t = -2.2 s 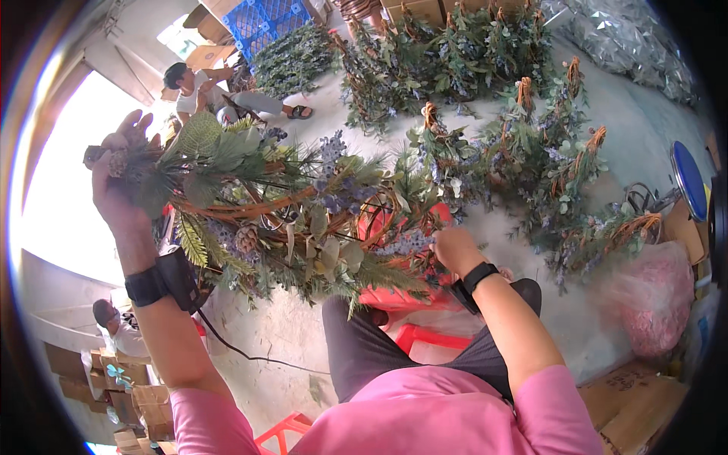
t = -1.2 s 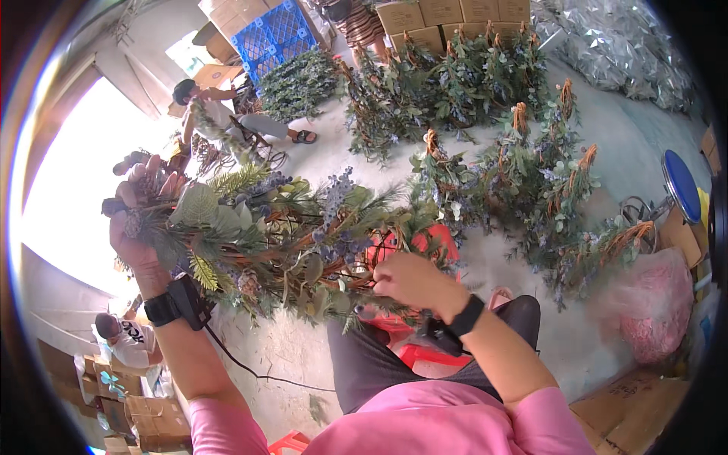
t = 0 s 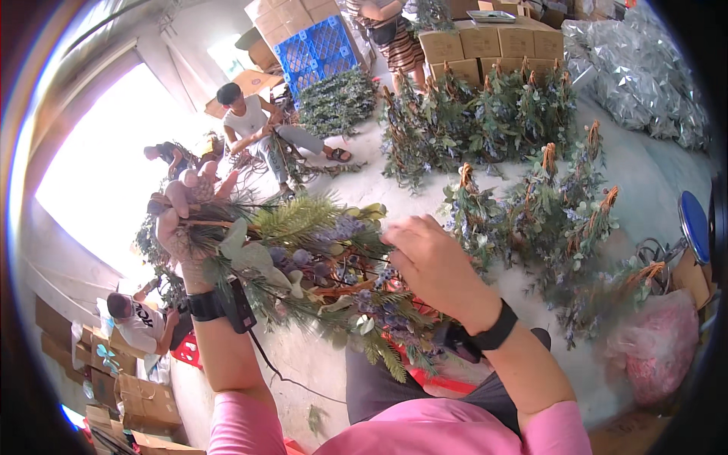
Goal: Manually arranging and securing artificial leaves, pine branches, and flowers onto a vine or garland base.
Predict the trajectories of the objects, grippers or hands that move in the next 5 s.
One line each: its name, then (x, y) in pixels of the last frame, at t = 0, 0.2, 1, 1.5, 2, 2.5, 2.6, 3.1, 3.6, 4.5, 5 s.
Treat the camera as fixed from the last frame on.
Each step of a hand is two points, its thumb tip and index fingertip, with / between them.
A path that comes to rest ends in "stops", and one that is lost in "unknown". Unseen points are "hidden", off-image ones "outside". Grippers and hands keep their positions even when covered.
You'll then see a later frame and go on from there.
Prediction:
leafy vine cone with blue berries: (318, 273) (319, 266) (310, 302) (317, 316) (333, 298) (358, 258) (360, 264) (341, 287) (348, 325) (349, 313) (347, 277)
left hand: (174, 210)/(180, 217) (176, 210)/(185, 217) (158, 275)/(158, 279) (155, 308)/(150, 296) (146, 227)/(154, 192) (180, 182)/(203, 139) (181, 190)/(194, 160) (144, 222)/(149, 238) (137, 344)/(132, 346) (127, 287)/(128, 307) (163, 223)/(160, 204)
right hand: (399, 257)/(395, 242) (371, 245)/(358, 198) (370, 348)/(364, 328) (387, 347)/(384, 336) (418, 341)/(417, 320) (445, 330)/(438, 320) (463, 309)/(457, 299) (415, 292)/(416, 283) (447, 281)/(438, 276) (511, 243)/(502, 242) (491, 283)/(485, 282)

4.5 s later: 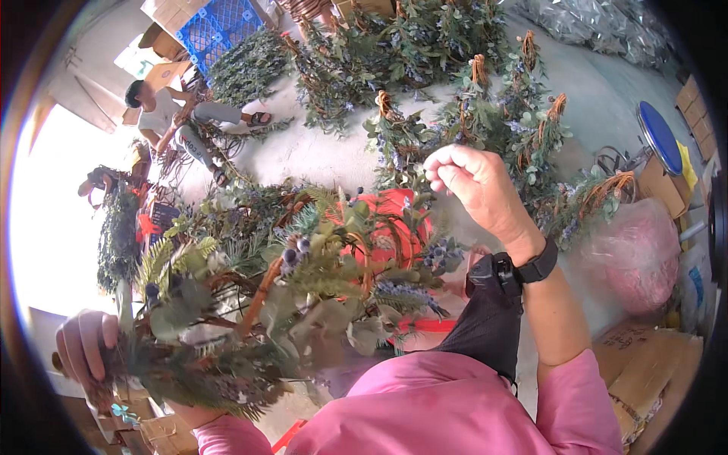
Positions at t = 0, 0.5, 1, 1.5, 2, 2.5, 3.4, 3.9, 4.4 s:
leafy vine cone with blue berries: (273, 301) (264, 256) (251, 257) (256, 251) (251, 260) (270, 244) (531, 137) (543, 179) (519, 200)
left hand: (70, 364)/(81, 381) (74, 281)/(68, 261) (67, 288)/(65, 255) (71, 257)/(73, 242) (58, 269)/(63, 266) (51, 241)/(64, 224) (213, 181)/(226, 176) (275, 358)/(275, 357) (312, 384)/(312, 382)
right hand: (441, 172)/(430, 173) (429, 223)/(423, 222) (370, 300)/(366, 284) (374, 248)/(368, 242) (362, 265)/(368, 265) (410, 149)/(409, 150) unknown

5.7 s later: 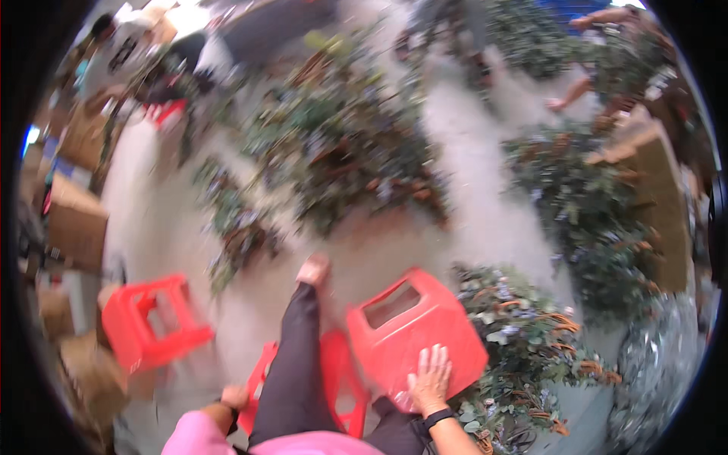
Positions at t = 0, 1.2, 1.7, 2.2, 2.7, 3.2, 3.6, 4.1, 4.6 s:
leafy vine cone with blue berries: (233, 222) (233, 222) (233, 222) (233, 222) (233, 222) (233, 222) (236, 214) (214, 214) (135, 203)
red plastic stool: (324, 387) (234, 338) (266, 348) (275, 354) (261, 391) stops
left hand: (249, 400)/(245, 398) (210, 375)/(207, 377) (266, 300)/(263, 300) (223, 322)/(221, 321) (178, 318)/(174, 321) (236, 245)/(237, 250) (227, 241)/(238, 245) (203, 234)/(206, 236) (121, 222)/(121, 219)
right hand: (410, 377)/(426, 351) (411, 341)/(419, 326) (369, 332)/(379, 321) outside unknown

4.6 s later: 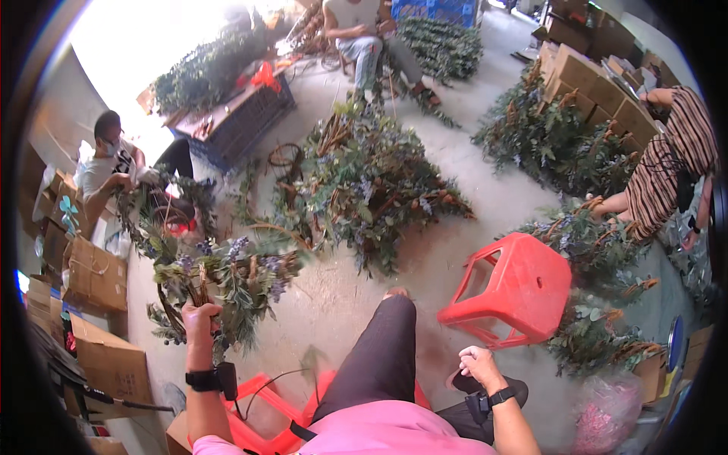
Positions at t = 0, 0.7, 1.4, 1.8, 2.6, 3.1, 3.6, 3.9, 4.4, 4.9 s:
leafy vine cone with blue berries: (222, 284) (362, 243) (650, 268) (618, 241) (614, 246) (614, 243) (628, 237) (626, 241) (631, 240) (616, 245)
red plastic stool: (510, 290) (510, 290) (519, 295) (505, 301) (512, 308) stops
left hand: (212, 305)/(211, 302) (163, 298)/(168, 275) (509, 259)/(521, 252) (475, 302)/(477, 300) (567, 281)/(560, 265) (562, 258)/(565, 254) (592, 255)/(596, 247) (589, 242)/(586, 234) (591, 238)/(582, 235) (567, 237)/(587, 219)
right hand: (463, 356)/(460, 355) (536, 291)/(524, 276) unknown

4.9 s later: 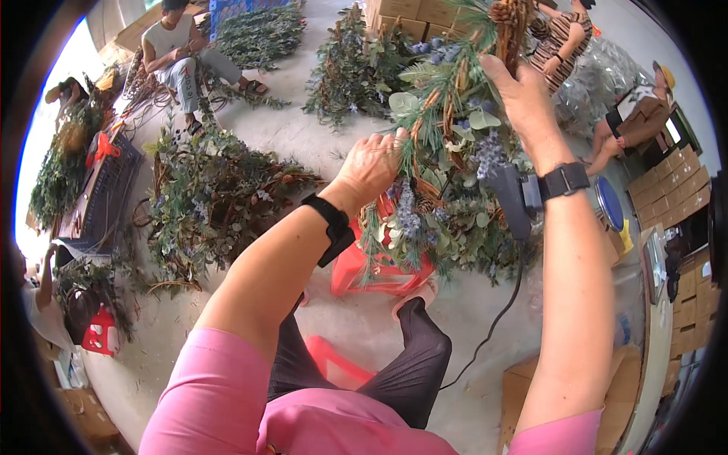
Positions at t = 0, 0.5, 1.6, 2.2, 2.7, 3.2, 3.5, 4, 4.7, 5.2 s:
leafy vine cone with blue berries: (444, 142) (429, 159) (439, 150) (434, 135) (440, 145) (451, 133) (436, 127) (415, 113) (406, 117) (408, 118)
left hand: (388, 162)/(403, 133) (419, 250)/(412, 244) (383, 230)/(376, 226) outside (527, 5)/outside (510, 1)/outside outside outside outside outside
right hand: (483, 61)/(494, 69) (484, 52)/(486, 67) (485, 62)/(497, 68) (486, 181)/(483, 174) (424, 229)/(425, 224) (469, 173)/(489, 148) (447, 171)/(447, 158) (429, 153)/(438, 138) (393, 183)/(397, 185) (407, 176)/(411, 178)

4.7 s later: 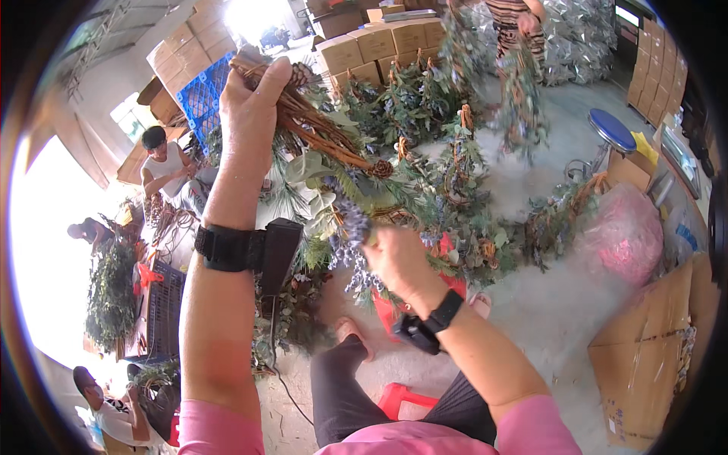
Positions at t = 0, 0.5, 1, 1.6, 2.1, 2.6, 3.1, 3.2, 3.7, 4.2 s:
leafy vine cone with blue berries: (478, 245) (478, 245) (478, 245) (478, 245) (478, 245) (478, 245) (478, 245) (478, 245) (489, 257) (482, 225)
leafy vine cone with blue berries: (336, 188) (342, 185) (325, 215) (294, 260) (310, 271) (302, 270) (294, 281) (300, 280) (306, 281) (305, 288)
left hand: (282, 63)/(271, 70) (291, 59)/(278, 65) (206, 122)/(208, 113) (133, 253)/(139, 231) (133, 276)/(141, 254) (131, 275)/(137, 253) (129, 302)/(134, 283) (131, 304)/(137, 283) (138, 294)/(147, 283) (136, 308)/(137, 295)
right hand: (365, 238)/(371, 238) (380, 225)/(385, 225) (425, 219)/(425, 213) (360, 276)/(364, 264) (453, 282)/(449, 283) (380, 293)/(383, 285) (432, 275)/(431, 279) (448, 276)/(448, 280) (474, 292)/(479, 292) (499, 225)/(506, 223)

